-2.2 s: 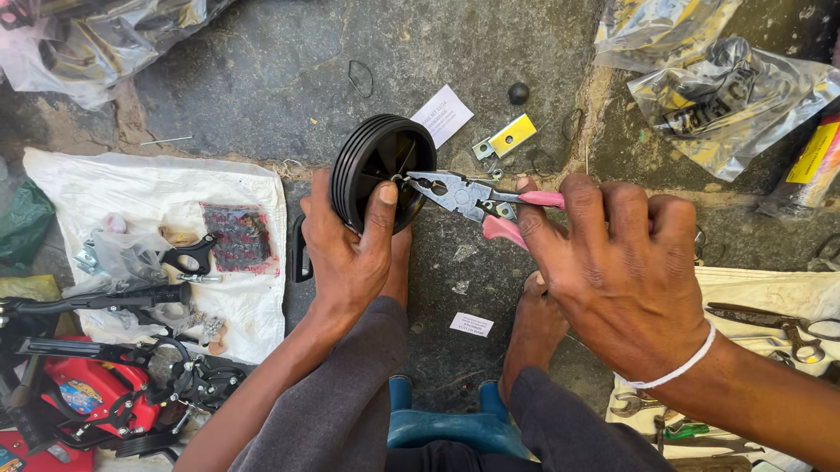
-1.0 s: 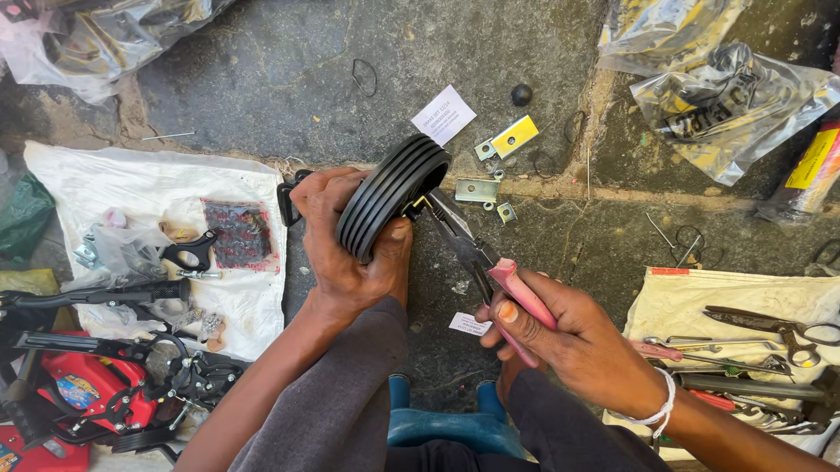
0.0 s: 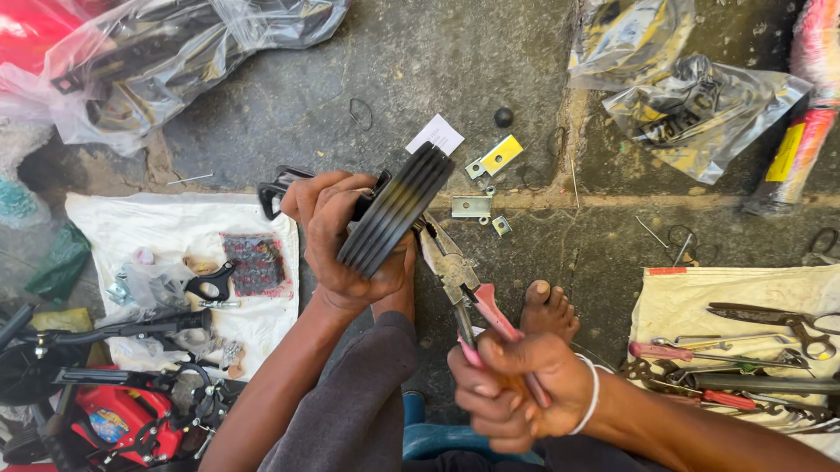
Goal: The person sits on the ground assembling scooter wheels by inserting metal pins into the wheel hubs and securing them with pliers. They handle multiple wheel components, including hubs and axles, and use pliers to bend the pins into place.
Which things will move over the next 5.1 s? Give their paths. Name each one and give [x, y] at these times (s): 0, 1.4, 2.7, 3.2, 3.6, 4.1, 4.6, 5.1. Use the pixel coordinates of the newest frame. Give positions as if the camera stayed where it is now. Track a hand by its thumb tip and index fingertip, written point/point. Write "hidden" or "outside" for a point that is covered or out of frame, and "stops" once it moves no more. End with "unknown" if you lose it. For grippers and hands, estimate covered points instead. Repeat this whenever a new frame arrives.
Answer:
black training wheel with support arm: [396, 210] outside [505, 440] [515, 439] [506, 333] [495, 366] outside outside
pink-handled pliers: [467, 295] [595, 453] [587, 432] [574, 407] [575, 325] [638, 360] outside outside
left hand: [398, 219]/[351, 192] outside/[431, 447] [505, 459]/[471, 430] [499, 450]/[489, 435] [508, 358]/[469, 328] [477, 399]/[484, 316] outside/[557, 455] outside
right hand: [476, 380]/[483, 386] outside outside outside [612, 416]/[629, 396] outside/[616, 454] outside outside

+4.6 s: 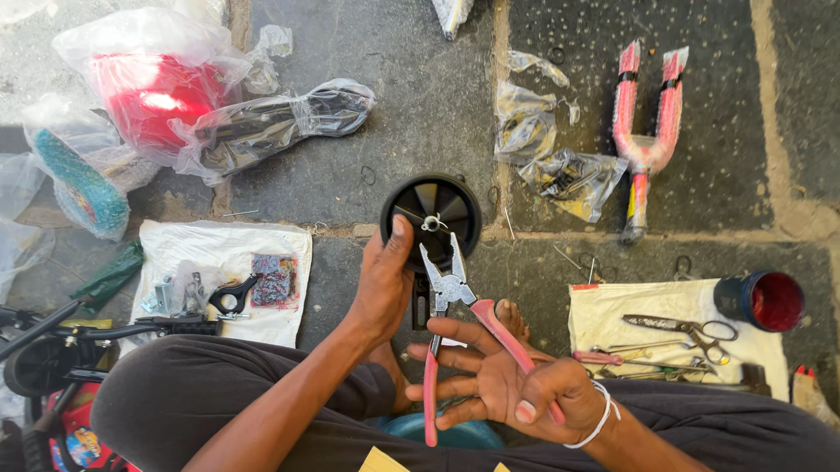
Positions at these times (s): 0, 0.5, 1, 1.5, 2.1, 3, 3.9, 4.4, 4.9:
black training wheel with support arm: [430, 223] [461, 222] [466, 235] [443, 220] [326, 199] [380, 215] [423, 202] [410, 190] [416, 203]
pink-handled pliers: [458, 304] [492, 309] [488, 343] [511, 356] [509, 257] [468, 260] [468, 260] [521, 247] [442, 262]
small black domed hub cap: [455, 185] [455, 185] [455, 185] [455, 185] [455, 185] [414, 211] [440, 199] [422, 186] [432, 197]
left hand: [396, 220]/[428, 213] [431, 232]/[455, 205] [428, 269]/[451, 212] [418, 221]/[434, 184] [306, 198]/[324, 188] [349, 203]/[386, 202] [410, 196]/[427, 188] [398, 183]/[415, 180] [411, 193]/[423, 186]
right hand: [532, 415]/[432, 326] [564, 453]/[442, 345] [533, 463]/[440, 407] [516, 436]/[486, 392] [495, 243]/[515, 233] [401, 229]/[388, 189] [540, 174]/[545, 177] [518, 244]/[527, 243] [476, 302]/[486, 241]

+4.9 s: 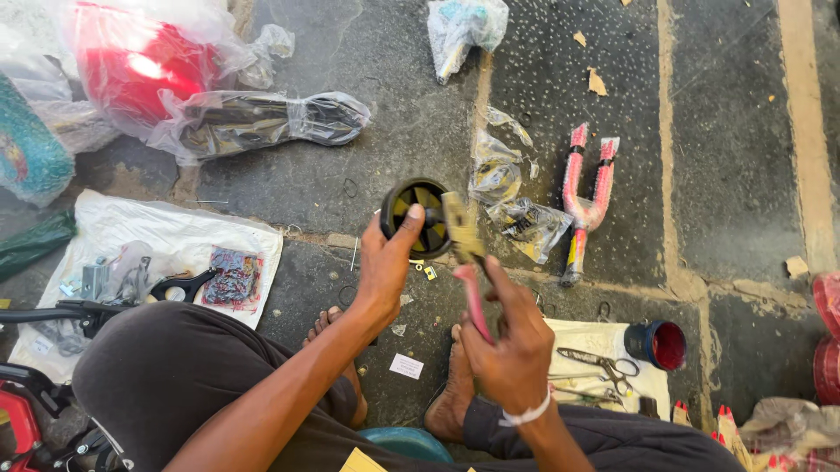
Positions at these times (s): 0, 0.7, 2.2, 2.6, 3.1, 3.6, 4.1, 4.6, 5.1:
pink-handled pliers: [471, 266] [450, 252] [509, 305] stops
silver metal channel bracket: [423, 258] [423, 258] [423, 258] [423, 258] [423, 258] [423, 258] [423, 258] [416, 256] [437, 231]
small square metal tab washer: [430, 234] [430, 234] [430, 234] [430, 234] [430, 234] [429, 238] [389, 272] [388, 285] hidden
small metal nut: [431, 255] [431, 255] [431, 255] [431, 255] [439, 273] hidden hidden hidden hidden
left hand: [420, 208]/[424, 205] [383, 186]/[402, 186] unknown
right hand: [471, 314]/[495, 256] [451, 305]/[483, 253] [462, 287]/[470, 278] [437, 267]/[448, 270] [442, 255]/[442, 246] [433, 239]/[432, 232] [435, 279]/[444, 275] [424, 252]/[422, 245] [435, 235]/[446, 221]

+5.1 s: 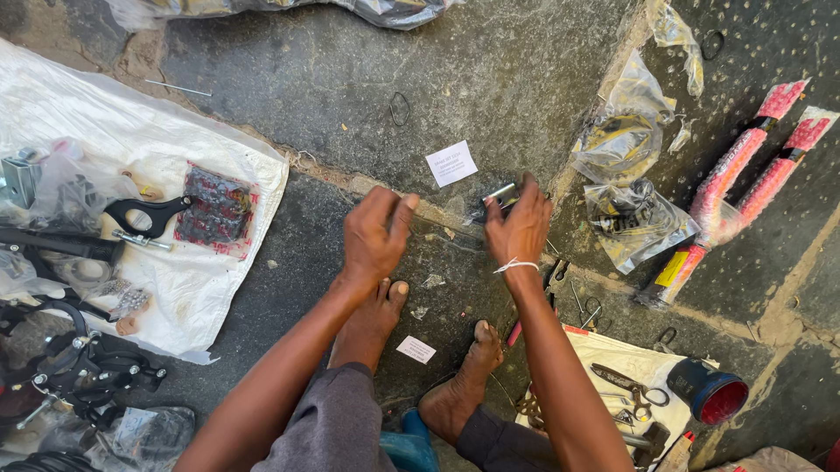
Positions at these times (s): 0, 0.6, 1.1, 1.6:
yellowish metal channel bracket: [501, 198] [280, 214] hidden hidden
silver metal channel bracket: [497, 193] [280, 214] hidden hidden
left hand: [411, 200]/[399, 217] [250, 164]/[272, 187] [67, 136]/[44, 141] [195, 201]/[154, 175]
right hand: [493, 198]/[517, 183] [416, 229]/[420, 215] [420, 238]/[421, 232] [382, 264]/[386, 255]

